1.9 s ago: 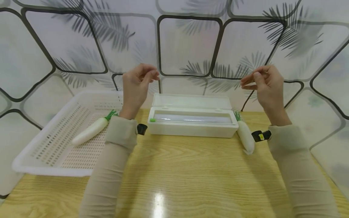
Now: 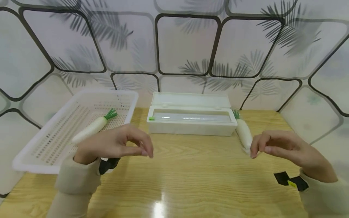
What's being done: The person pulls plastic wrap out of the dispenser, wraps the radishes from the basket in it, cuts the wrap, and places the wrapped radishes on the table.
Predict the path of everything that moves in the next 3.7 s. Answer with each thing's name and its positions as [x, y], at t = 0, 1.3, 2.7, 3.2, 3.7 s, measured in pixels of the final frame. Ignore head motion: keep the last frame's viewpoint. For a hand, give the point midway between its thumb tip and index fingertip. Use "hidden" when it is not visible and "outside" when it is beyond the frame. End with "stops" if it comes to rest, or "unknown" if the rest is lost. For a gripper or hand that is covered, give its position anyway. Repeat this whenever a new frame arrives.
clear plastic wrap sheet: [197, 140] [195, 158] [193, 160] stops
left hand: [149, 155] [154, 196] [149, 191] [121, 149] [106, 122]
right hand: [261, 149] [234, 195] [231, 197] [229, 203] [228, 203]

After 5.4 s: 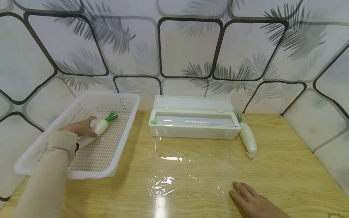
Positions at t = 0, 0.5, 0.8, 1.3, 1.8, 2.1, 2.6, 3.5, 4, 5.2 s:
white radish with green leaves: hidden hidden hidden [98, 118] [105, 117] [111, 115] [122, 115] [164, 123] [179, 134] [193, 156]

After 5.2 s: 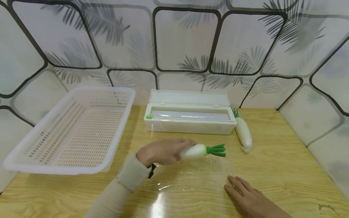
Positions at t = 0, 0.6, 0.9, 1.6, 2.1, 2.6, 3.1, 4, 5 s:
white radish with green leaves: [189, 151] [192, 169] [193, 171] [191, 157] stops
left hand: [188, 152] [189, 167] [189, 169] [191, 157] [189, 162] [185, 158] [183, 160] [178, 156] [149, 188]
right hand: [226, 203] [225, 203] [225, 202] [225, 202] [225, 203] [227, 198] [228, 195] [231, 189] [234, 195]

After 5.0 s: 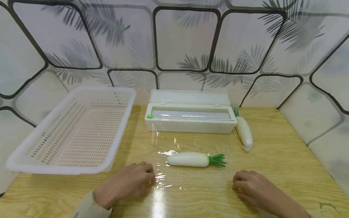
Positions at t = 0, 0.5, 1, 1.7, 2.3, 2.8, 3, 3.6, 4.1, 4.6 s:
clear plastic wrap sheet: [192, 159] [192, 159] [194, 156] [194, 153] [194, 151] stops
left hand: [151, 187] [151, 189] [148, 185] [153, 189] [154, 165] [153, 154] [154, 151] [155, 149] [156, 157] [151, 151]
right hand: [235, 193] [233, 190] [236, 187] [237, 183] [237, 171] [236, 161] [235, 157] [229, 151] [226, 155] [233, 150]

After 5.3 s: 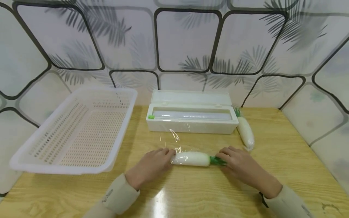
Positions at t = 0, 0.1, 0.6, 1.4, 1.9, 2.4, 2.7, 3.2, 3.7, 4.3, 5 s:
white radish with green leaves: [193, 159] [193, 158] [193, 152] [193, 149] [193, 148] [193, 146] [193, 144] [193, 141] stops
clear plastic wrap sheet: [193, 147] [193, 146] [193, 143] [193, 141] [192, 140] [193, 139] [192, 138] [192, 136] [192, 135] [166, 140] [166, 140]
left hand: [172, 158] [172, 157] [174, 150] [174, 145] [177, 147] [178, 143] [178, 145] [177, 140] [176, 137] [167, 127] [154, 115]
right hand: [218, 162] [217, 160] [217, 152] [213, 153] [211, 151] [212, 146] [211, 142] [211, 138] [212, 137] [222, 135] [212, 121]

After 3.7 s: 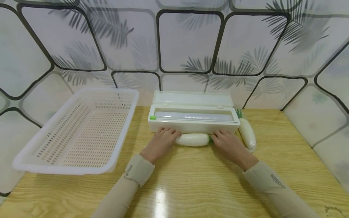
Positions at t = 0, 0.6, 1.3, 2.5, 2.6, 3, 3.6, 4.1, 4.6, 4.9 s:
clear plastic wrap sheet: [194, 136] [167, 141] stops
green slide cutter: [153, 117] [153, 117] [153, 117] [153, 117] [153, 117] [153, 117] [156, 118] [176, 119] [210, 119] [224, 120]
left hand: [177, 138] [169, 128] [155, 116] stops
right hand: [214, 138] [224, 136] [214, 122] [154, 118] [152, 118] [150, 117] [158, 121] [176, 120] [207, 121] [222, 122]

